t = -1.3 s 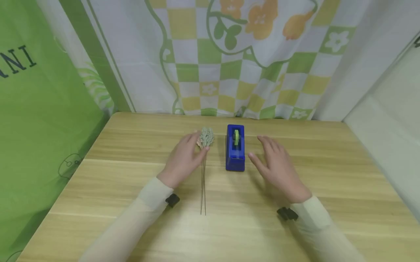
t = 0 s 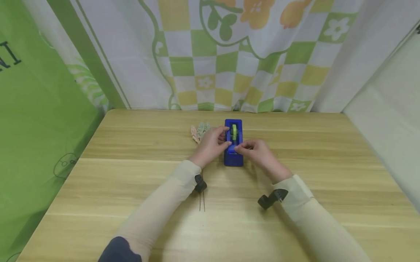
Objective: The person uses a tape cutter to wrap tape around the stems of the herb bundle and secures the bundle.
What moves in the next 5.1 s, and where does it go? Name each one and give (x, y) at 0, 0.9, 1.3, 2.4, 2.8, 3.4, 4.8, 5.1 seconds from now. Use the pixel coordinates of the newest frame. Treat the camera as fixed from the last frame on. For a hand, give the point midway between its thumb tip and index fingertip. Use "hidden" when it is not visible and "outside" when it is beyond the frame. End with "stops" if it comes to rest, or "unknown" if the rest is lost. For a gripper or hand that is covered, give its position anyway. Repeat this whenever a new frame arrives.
strip of clear tape: (235, 143) (235, 142) (235, 142) (236, 146) (236, 147) (237, 149) (236, 155) (236, 156)
right hand: (239, 149) (238, 145) (238, 146) (239, 153) (238, 155) (238, 159) (238, 168) (238, 169)

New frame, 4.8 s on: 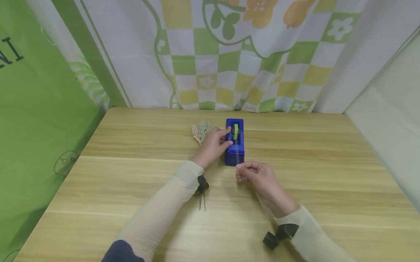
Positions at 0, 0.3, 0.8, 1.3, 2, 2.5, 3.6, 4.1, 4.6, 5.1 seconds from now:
pink and green herb bundle: (201, 141) (201, 141) (201, 141) (201, 141) (201, 141) (201, 141) (201, 141) (201, 141) (203, 156) (201, 155)
strip of clear tape: (238, 154) (238, 155) (238, 157) (238, 159) (238, 163) (239, 165) stops
left hand: (234, 134) (234, 134) (234, 134) (234, 134) (234, 135) (234, 134) (224, 132) (202, 162) (205, 168) (201, 170)
right hand: (240, 167) (240, 169) (240, 172) (241, 178) (241, 185) (241, 190) (241, 197) stops

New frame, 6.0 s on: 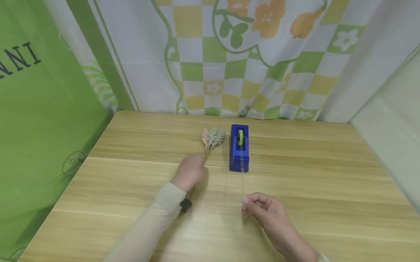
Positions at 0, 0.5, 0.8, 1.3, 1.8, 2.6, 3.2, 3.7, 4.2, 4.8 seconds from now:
pink and green herb bundle: (204, 160) (199, 159) (194, 157) (187, 152) (171, 177) (207, 194) (232, 190) (250, 188) (258, 191) (259, 194)
left hand: (206, 170) (196, 169) (193, 165) (184, 162) (164, 187) (197, 199) (220, 194) (237, 191) (242, 192) (243, 194)

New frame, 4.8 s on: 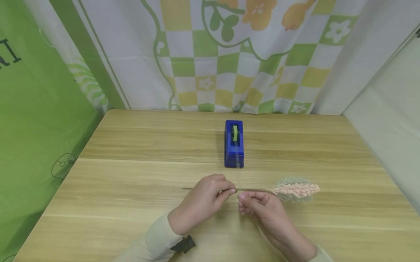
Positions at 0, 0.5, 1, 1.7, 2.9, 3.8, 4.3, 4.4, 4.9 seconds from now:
right hand: (242, 197) (241, 194) (240, 194) (242, 193) (243, 193) (240, 182) (242, 187) stops

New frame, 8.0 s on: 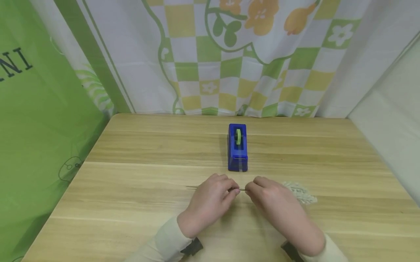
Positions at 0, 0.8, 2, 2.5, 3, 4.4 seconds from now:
pink and green herb bundle: (256, 191) (254, 189) (254, 188) (253, 186) (254, 185) (253, 181)
left hand: (240, 190) (239, 189) (240, 186) (241, 185) (240, 184) (240, 180)
right hand: (251, 192) (250, 192) (249, 188) (248, 186) (249, 185) (248, 181)

